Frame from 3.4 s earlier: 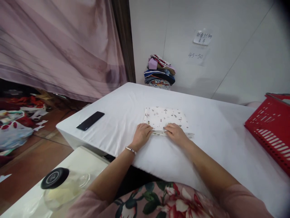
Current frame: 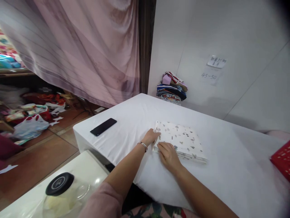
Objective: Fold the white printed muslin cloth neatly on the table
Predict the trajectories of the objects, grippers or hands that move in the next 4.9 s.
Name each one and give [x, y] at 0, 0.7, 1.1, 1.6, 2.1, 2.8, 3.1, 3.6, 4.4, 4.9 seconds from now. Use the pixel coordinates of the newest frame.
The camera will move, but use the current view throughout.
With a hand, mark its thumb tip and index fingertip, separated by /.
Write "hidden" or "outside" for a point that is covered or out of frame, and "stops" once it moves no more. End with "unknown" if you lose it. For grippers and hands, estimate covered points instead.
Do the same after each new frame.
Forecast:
left hand: [160, 133]/[155, 131] [159, 129]/[155, 128] [159, 128]/[156, 130] [159, 127]/[156, 129] [158, 122]/[157, 125] [158, 120]/[156, 125] [158, 123]/[156, 126] [156, 132]/[154, 134] [155, 138]/[153, 141] [157, 142]/[154, 139]
right hand: [161, 151]/[156, 145] [161, 153]/[155, 146] [161, 153]/[156, 147] [161, 153]/[155, 147] [161, 153]/[156, 147] [161, 153]/[155, 146] [161, 153]/[156, 146] [161, 153]/[156, 147] [162, 155]/[156, 148] [197, 140]/[200, 136]

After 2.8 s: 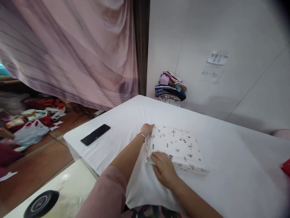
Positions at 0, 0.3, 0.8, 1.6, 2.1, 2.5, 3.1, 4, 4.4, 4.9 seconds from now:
white printed muslin cloth: [177, 147] [177, 148] [176, 147] [176, 148] [174, 146] [169, 155] [170, 156] [173, 151] [171, 149] [171, 153]
left hand: [154, 125]/[152, 130] [154, 128]/[151, 132] [152, 139]/[149, 141] [150, 146]/[148, 149] [152, 150]/[149, 148] [142, 146]/[139, 144] [146, 145]/[144, 144] [154, 135]/[147, 126] [153, 135]/[147, 129] [154, 179]/[155, 177]
right hand: [156, 165]/[149, 157] [156, 165]/[149, 157] [156, 165]/[149, 157] [156, 167]/[149, 159] [196, 147]/[200, 142] [191, 169]/[194, 155] [189, 150]/[190, 145] [189, 150]/[191, 148] [189, 151]/[190, 146] [163, 185]/[159, 177]

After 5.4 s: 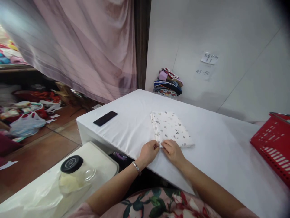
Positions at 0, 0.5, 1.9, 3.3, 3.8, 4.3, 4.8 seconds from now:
left hand: [157, 148]/[159, 149] [161, 133]/[158, 136] [156, 124]/[155, 126] [153, 117]/[152, 119] [152, 115]/[152, 117] [153, 113]/[151, 113] [159, 118]/[158, 114]

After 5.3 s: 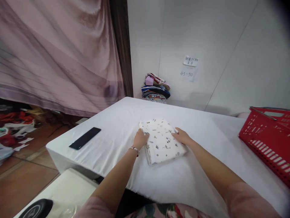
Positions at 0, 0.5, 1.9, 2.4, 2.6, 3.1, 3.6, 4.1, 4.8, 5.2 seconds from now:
white printed muslin cloth: [162, 140] [156, 134] [157, 132] [157, 134] [157, 134] [156, 133] [157, 135] stops
left hand: [148, 134]/[143, 131] [145, 126]/[140, 123] [148, 142]/[149, 136] [148, 142]/[148, 137] [147, 143]/[148, 137] [152, 135]/[150, 129] stops
right hand: [173, 134]/[175, 128] [168, 133]/[173, 129] [170, 151]/[171, 138] [172, 154]/[169, 143] [172, 155]/[169, 143] [159, 141]/[160, 131] [169, 120]/[168, 115] [166, 120]/[164, 116] [160, 121]/[161, 114] [153, 125]/[154, 118]

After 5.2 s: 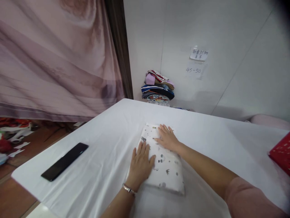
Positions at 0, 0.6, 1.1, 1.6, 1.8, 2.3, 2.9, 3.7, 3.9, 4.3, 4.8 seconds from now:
white printed muslin cloth: [160, 156] [160, 157] [160, 159] [159, 159] [158, 159] [159, 159] [160, 158] [160, 153] [160, 154] [167, 155] [170, 155]
left hand: [153, 156]/[150, 145] [153, 157]/[150, 146] [141, 151]/[139, 148] [138, 153]/[138, 155] [138, 154]/[138, 155] [138, 156]/[142, 146] [142, 157]/[146, 148] [140, 154]/[144, 146] [139, 153]/[143, 145] [159, 172]/[160, 162] [158, 150]/[159, 145]
right hand: [155, 139]/[156, 128] [143, 137]/[143, 129] [148, 126]/[148, 125] [147, 126]/[145, 126] [147, 125]/[145, 125] [146, 125]/[145, 126] [142, 135]/[142, 129] [174, 164]/[176, 151] [176, 162]/[177, 147] [185, 151]/[181, 145] [161, 196]/[157, 173]

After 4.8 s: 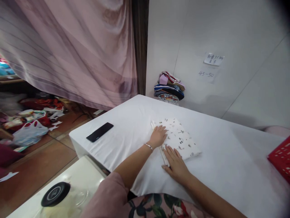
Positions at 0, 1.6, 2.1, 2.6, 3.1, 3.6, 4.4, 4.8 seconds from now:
white printed muslin cloth: [174, 139] [176, 139] [175, 143] [173, 145] [171, 146] [173, 149] [171, 149] [170, 150]
right hand: [164, 166]/[163, 150] [179, 169]/[171, 161] [179, 171]/[175, 155] [172, 173]/[169, 158] [190, 175]/[179, 167] [183, 149]/[181, 139] [181, 145]/[182, 138] [186, 163]/[186, 152]

